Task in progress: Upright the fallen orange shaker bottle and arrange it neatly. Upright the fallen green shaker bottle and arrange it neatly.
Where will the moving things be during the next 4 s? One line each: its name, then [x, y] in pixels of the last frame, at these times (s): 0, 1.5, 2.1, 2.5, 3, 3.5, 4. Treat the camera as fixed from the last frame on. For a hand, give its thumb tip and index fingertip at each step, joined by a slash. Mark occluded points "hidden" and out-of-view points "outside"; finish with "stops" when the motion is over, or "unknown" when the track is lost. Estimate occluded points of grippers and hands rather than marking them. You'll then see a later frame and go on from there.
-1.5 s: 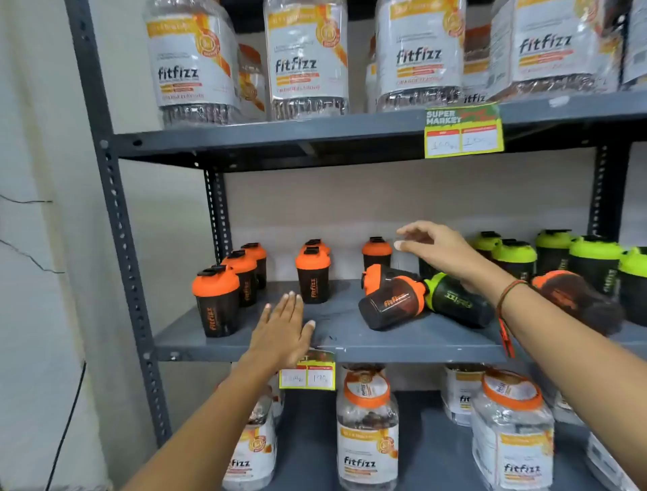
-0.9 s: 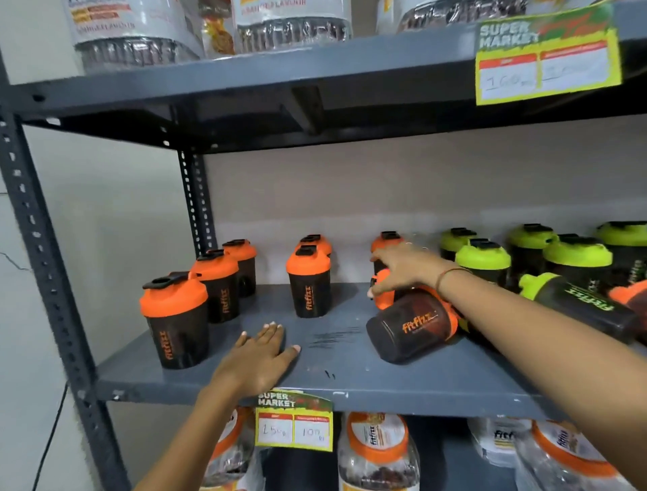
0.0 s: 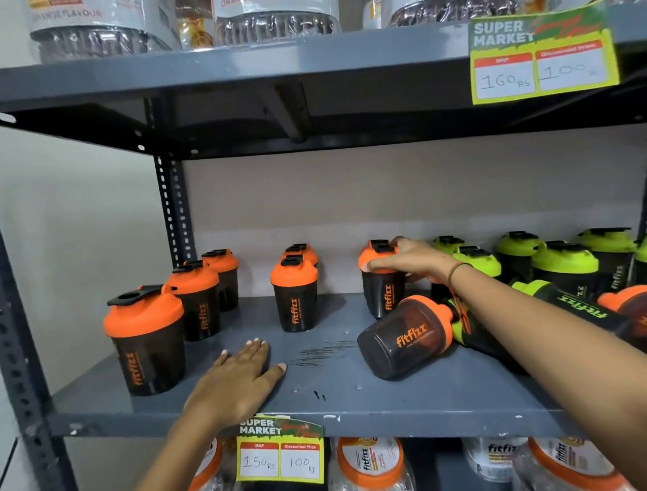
black shaker bottle with orange lid: [383, 280] [395, 287] stops
black shaker bottle with orange lid: [406, 337] [323, 322] [293, 336] [290, 330] stops
black shaker bottle with green lid: [483, 334] [483, 334] [483, 334] [501, 332] [497, 325] stops
left hand: [280, 362]/[267, 335] [256, 368]/[247, 342] [254, 368]/[248, 343] [252, 368]/[249, 343] [252, 368]/[248, 343] [252, 368]/[249, 343] [247, 371]/[250, 346]
right hand: [363, 266]/[378, 254] [350, 312]/[312, 305] [303, 315]/[249, 323] [445, 329]/[462, 277] [452, 336]/[470, 279] [460, 326]/[507, 288] [534, 326]/[557, 280]

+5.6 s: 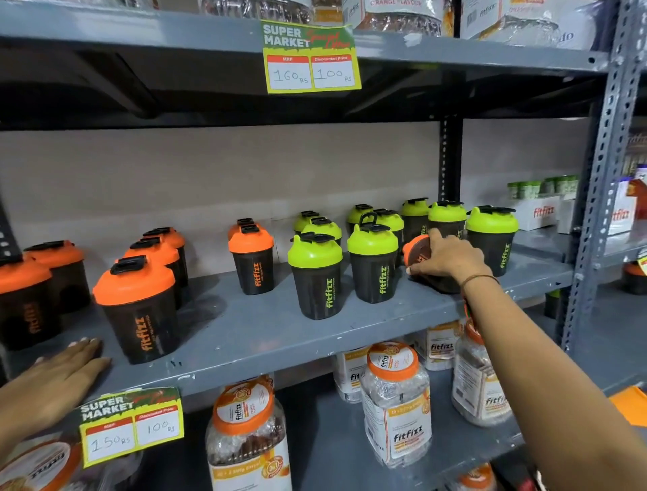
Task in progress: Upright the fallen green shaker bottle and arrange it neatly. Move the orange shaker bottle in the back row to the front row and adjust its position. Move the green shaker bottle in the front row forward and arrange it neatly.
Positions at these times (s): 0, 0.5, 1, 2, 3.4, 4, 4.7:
black shaker bottle with orange lid: [437, 263] [403, 192] [239, 282] [253, 291] [259, 289] stops
right hand: [406, 267]/[433, 234] [383, 182]/[429, 154] [213, 285]/[252, 225] [240, 320]/[265, 275] [230, 208]/[239, 190] [244, 257]/[241, 220] [359, 169]/[364, 164]

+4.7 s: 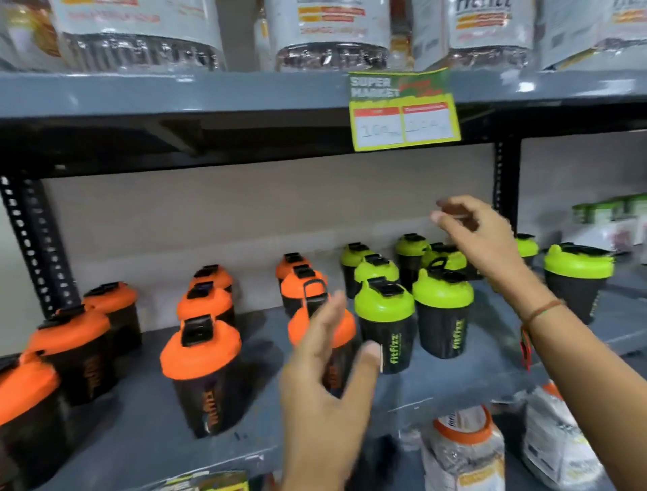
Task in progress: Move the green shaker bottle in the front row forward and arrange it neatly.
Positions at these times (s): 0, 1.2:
black shaker bottle with green lid: [386, 325] [435, 325]
black shaker bottle with green lid: [443, 313] [515, 308]
left hand: [377, 354]/[347, 292] [474, 339]/[414, 320]
right hand: [433, 215]/[434, 206] [518, 340]/[491, 289]

